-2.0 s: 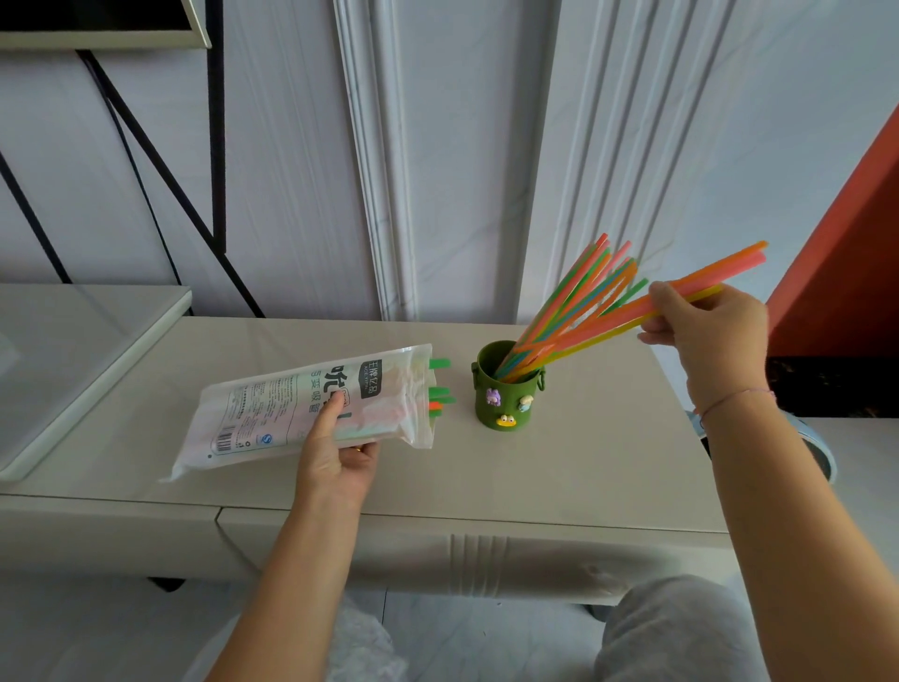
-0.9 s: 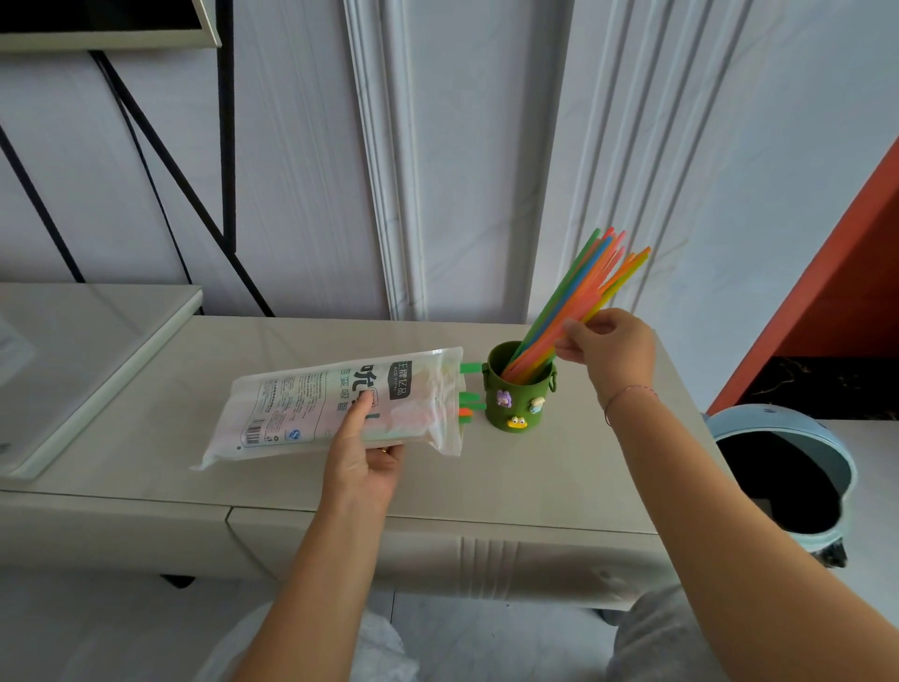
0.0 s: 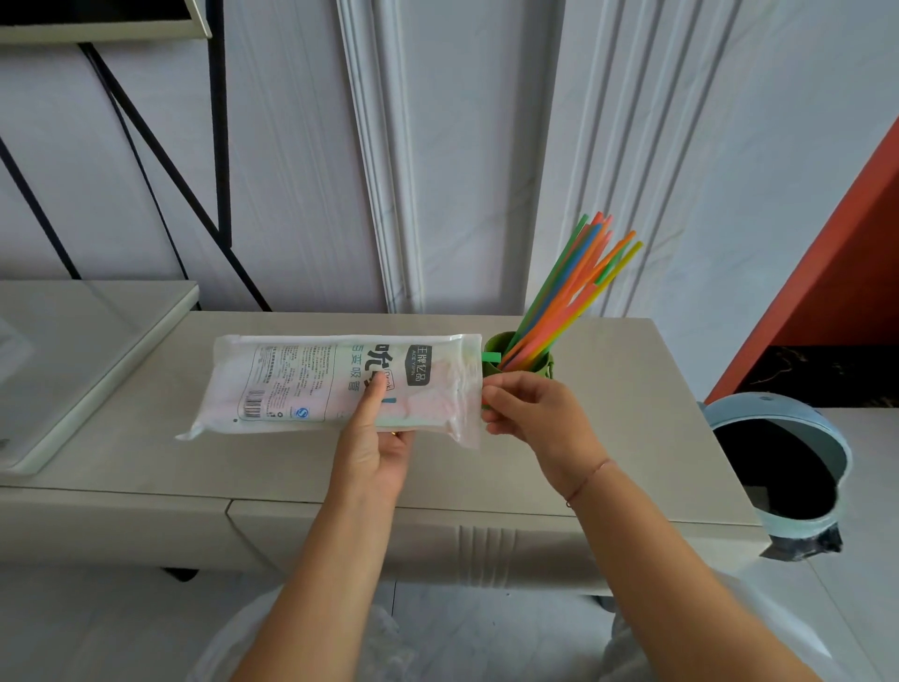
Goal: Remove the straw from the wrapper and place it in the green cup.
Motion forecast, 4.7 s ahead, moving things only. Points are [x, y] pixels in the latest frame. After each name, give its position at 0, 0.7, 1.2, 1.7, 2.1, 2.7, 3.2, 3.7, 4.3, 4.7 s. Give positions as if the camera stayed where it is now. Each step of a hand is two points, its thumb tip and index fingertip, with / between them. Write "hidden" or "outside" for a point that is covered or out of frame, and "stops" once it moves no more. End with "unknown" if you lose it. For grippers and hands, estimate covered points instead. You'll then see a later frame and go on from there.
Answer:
plastic straw package: [341, 385] [352, 400] [330, 404] [332, 402] [324, 407] [336, 400] [347, 400] [348, 395] [348, 348] [353, 401]
orange and green straw bunch: [379, 394] [391, 400] [465, 379] [522, 367] [577, 348] [592, 318] [582, 322] [586, 329] stops
green and yellow straw bunch: hidden hidden hidden hidden hidden hidden hidden hidden [407, 372] [394, 392]
left hand: [394, 373]/[373, 361] [386, 375]/[377, 374] [374, 382]/[362, 381] [379, 382]/[362, 381] [371, 387]/[356, 386] [383, 384]/[365, 381] [392, 385]/[373, 381] [395, 385]/[375, 377] [430, 381]/[393, 343] [397, 392]/[382, 376]
right hand: [487, 392]/[477, 389] [487, 382]/[484, 377] [547, 346]/[536, 347] [526, 357]/[515, 357] [549, 348]/[538, 352] [557, 336]/[555, 348] [562, 332]/[561, 345] [538, 374]/[530, 392] [522, 391]/[496, 384] [503, 382]/[485, 384]

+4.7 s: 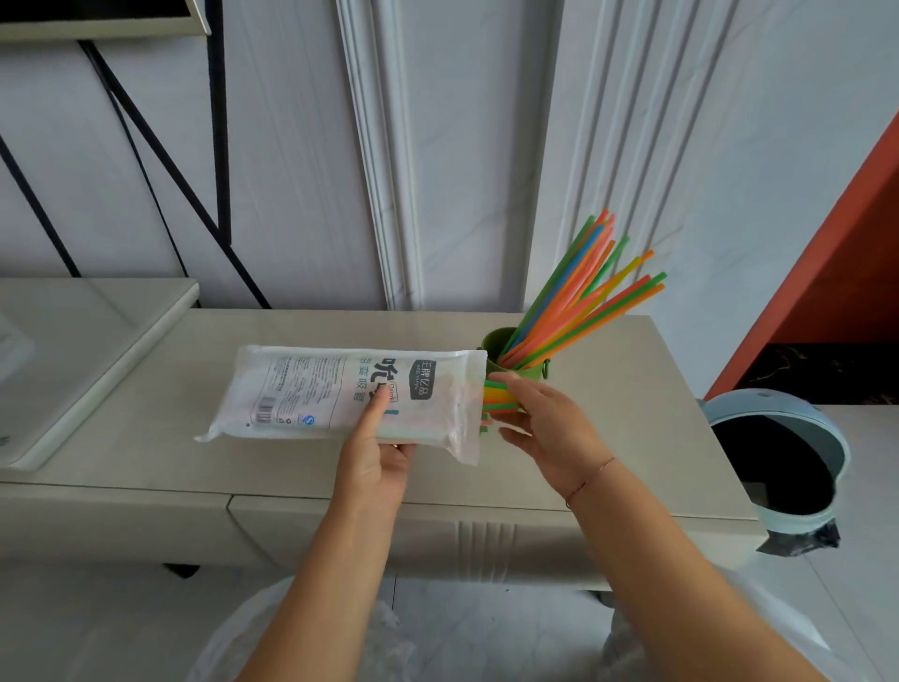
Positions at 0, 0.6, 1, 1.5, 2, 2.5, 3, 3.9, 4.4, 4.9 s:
plastic straw package: [353, 397] [334, 411] [356, 406] [346, 405] [329, 405] [335, 401] [341, 403] [344, 403] [341, 393] [350, 404]
green and yellow straw bunch: [393, 388] [459, 379] [477, 381] [505, 374] [571, 344] [624, 316] [578, 333] [564, 335] [571, 328] [571, 328]
orange, green and pink straw bunch: hidden hidden hidden hidden hidden hidden hidden hidden [383, 400] [433, 388]
left hand: [396, 388]/[381, 372] [377, 391]/[363, 389] [400, 393]/[381, 389] [393, 392]/[374, 387] [376, 390]/[360, 385] [382, 386]/[366, 382] [387, 389]/[369, 385] [389, 390]/[372, 387] [392, 382]/[373, 371] [397, 391]/[380, 384]
right hand: [501, 378]/[484, 380] [545, 356]/[542, 367] [508, 370]/[496, 362] [514, 360]/[504, 355] [562, 330]/[560, 337] [611, 300]/[607, 312] [545, 348]/[545, 364] [542, 352]/[561, 354] [488, 396]/[483, 393] [501, 375]/[489, 368]

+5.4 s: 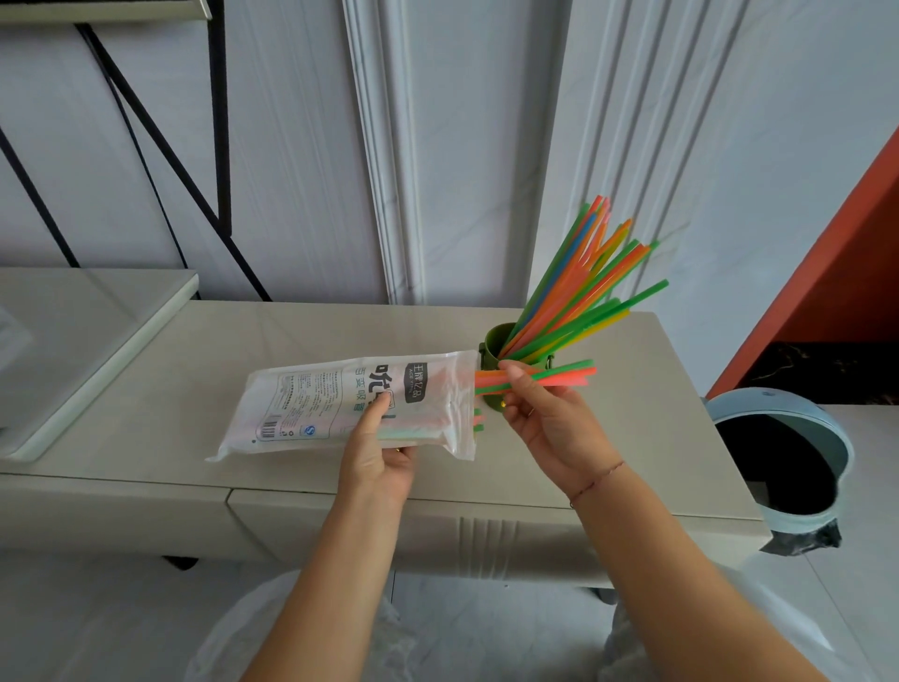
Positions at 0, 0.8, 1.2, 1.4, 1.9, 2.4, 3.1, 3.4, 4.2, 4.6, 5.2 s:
plastic straw package: [353, 404] [355, 402] [317, 406] [308, 414] [318, 409] [336, 398] [343, 396] [351, 395] [343, 392] [332, 396] [341, 394]
orange, green and pink straw bunch: [471, 382] [503, 379] [562, 357] [599, 344] [646, 319] [591, 313] [579, 317] stops
green, pink and yellow straw bunch: hidden hidden hidden hidden hidden hidden hidden [372, 402] [402, 397] [457, 384] [498, 386]
left hand: [401, 390]/[382, 385] [405, 390]/[385, 383] [370, 389]/[352, 386] [364, 394]/[348, 394] [373, 391]/[356, 390] [388, 383]/[371, 382] [394, 382]/[377, 381] [402, 381]/[386, 378] [393, 378]/[379, 372] [376, 380]/[365, 379] [387, 376]/[374, 376]
right hand: [509, 368]/[497, 363] [494, 370]/[490, 371] [555, 343]/[555, 350] [587, 330]/[588, 336] [625, 306]/[623, 308] [568, 324]/[562, 340] [541, 364]/[556, 364] [486, 391]/[478, 392] [511, 376]/[500, 382] [538, 365]/[534, 367] [519, 371]/[506, 378]

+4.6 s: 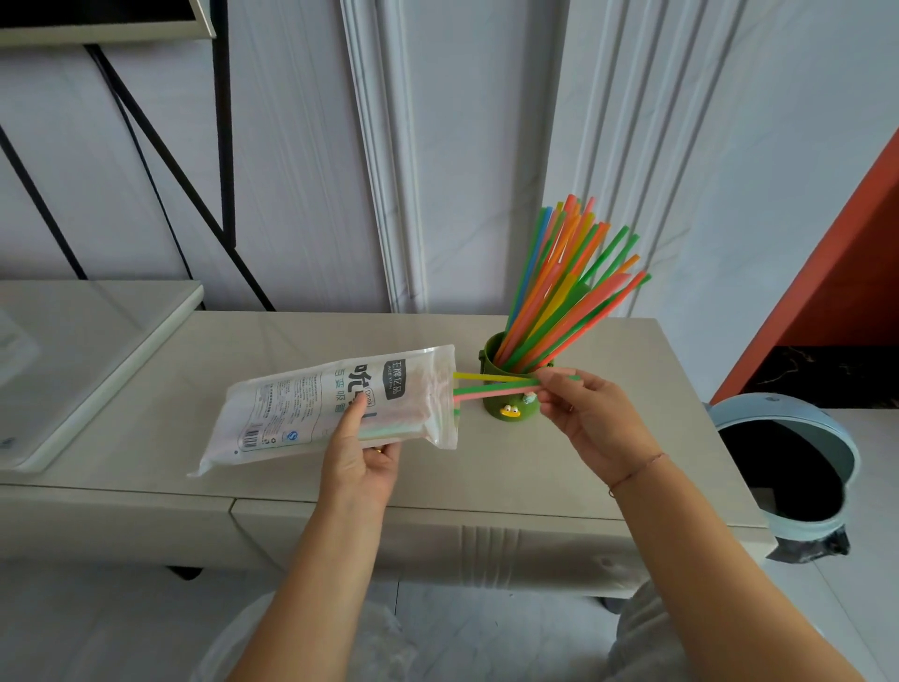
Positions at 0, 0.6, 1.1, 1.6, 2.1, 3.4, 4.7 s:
plastic straw package: [334, 405] [343, 403] [367, 408] [335, 414] [340, 411] [347, 379] [344, 395]
green, pink and yellow straw bunch: [458, 392] [499, 394] [524, 380] [649, 319] [674, 289] [593, 318] [593, 318]
left hand: [378, 389]/[366, 388] [388, 385]/[376, 385] [416, 396]/[398, 391] [387, 400]/[370, 397] [389, 395]/[369, 392] [412, 386]/[388, 366] [399, 390]/[384, 381]
right hand: [538, 373]/[534, 375] [520, 379]/[507, 386] [498, 379]/[488, 377] [609, 309]/[604, 316] [631, 286]/[625, 293] [508, 403]/[489, 415] [484, 384]/[481, 375]

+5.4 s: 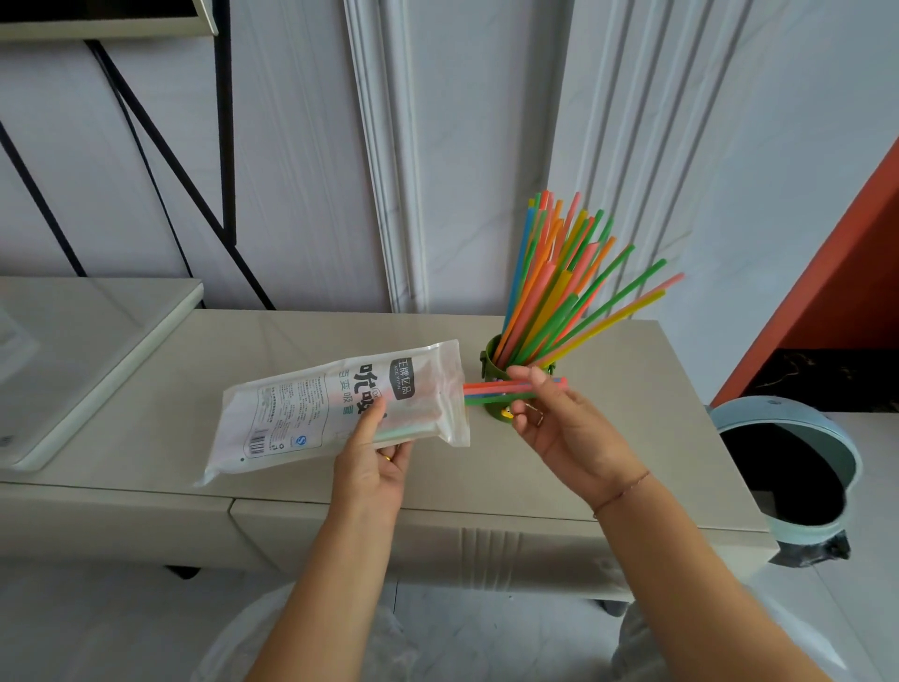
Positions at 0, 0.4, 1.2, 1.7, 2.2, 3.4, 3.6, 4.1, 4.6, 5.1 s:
plastic straw package: [337, 408] [332, 413] [355, 414] [338, 419] [352, 414] [348, 367] [340, 348] [334, 350] [325, 364] [335, 405]
pink, green and blue straw bunch: [442, 397] [480, 402] [529, 377] [641, 328] [598, 314] stops
purple and orange straw bunch: hidden hidden hidden hidden hidden hidden hidden hidden [389, 411] [427, 402]
purple straw: hidden hidden hidden hidden hidden hidden hidden hidden [396, 402] [434, 398]
left hand: [390, 394]/[374, 388] [382, 398]/[370, 395] [411, 399]/[397, 398] [394, 403]/[382, 407] [405, 400]/[393, 400] [429, 388]/[393, 366] [442, 389]/[411, 365] [431, 385]/[406, 362] [398, 379]/[374, 365] [380, 390]/[372, 393]
right hand: [527, 374]/[504, 372] [516, 385]/[502, 386] [502, 375]/[492, 373] [577, 331]/[574, 335] [537, 350]/[541, 367] [518, 394]/[489, 409] [508, 394]/[478, 399] [497, 408]/[483, 400] [483, 415]/[479, 416] [518, 387]/[516, 373]

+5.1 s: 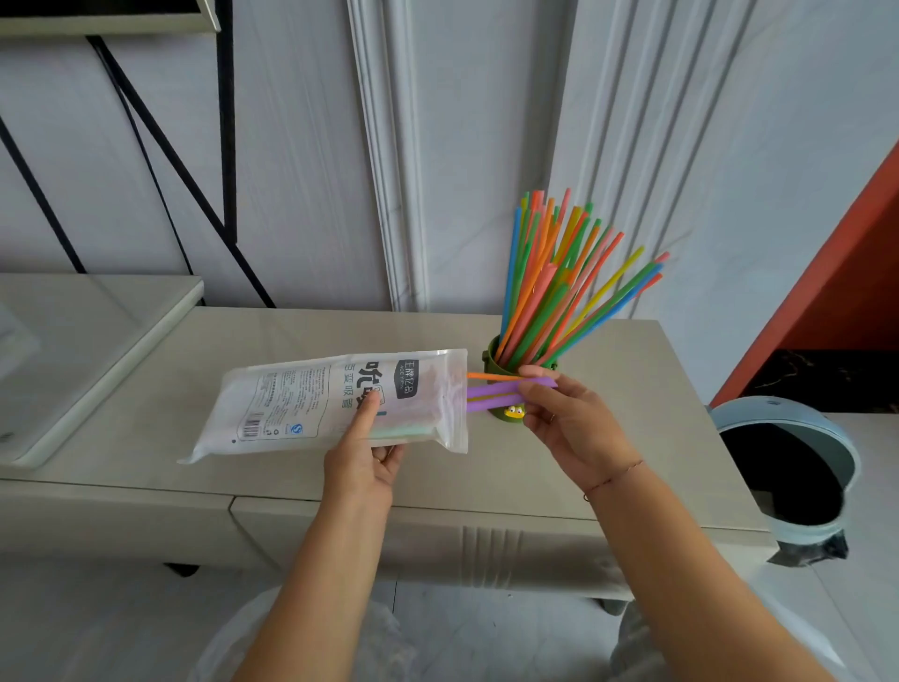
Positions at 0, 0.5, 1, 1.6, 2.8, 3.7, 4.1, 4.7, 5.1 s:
plastic straw package: [337, 404] [341, 401] [376, 408] [361, 414] [325, 422] [330, 420] [338, 412] [321, 385] [327, 326]
purple and orange straw bunch: [428, 401] [438, 401] [477, 394] [508, 393] [662, 315] [577, 329] [568, 342] stops
purple straw: [435, 397] [433, 390] [463, 392] [449, 393] [407, 395] [412, 398] [428, 405] [425, 412] [402, 392]
left hand: [382, 389]/[373, 391] [383, 387]/[374, 388] [412, 396]/[403, 397] [403, 402]/[390, 403] [370, 401]/[363, 410] [375, 400]/[367, 409] [381, 394]/[374, 401] [391, 388]/[367, 375] [425, 378]/[405, 362]
right hand: [520, 387]/[518, 372] [531, 379]/[526, 378] [506, 380]/[490, 374] [528, 367]/[518, 370] [655, 312]/[646, 309] [545, 337]/[559, 351] [547, 351]/[554, 361] [527, 405]/[504, 408] [499, 432]/[471, 434]

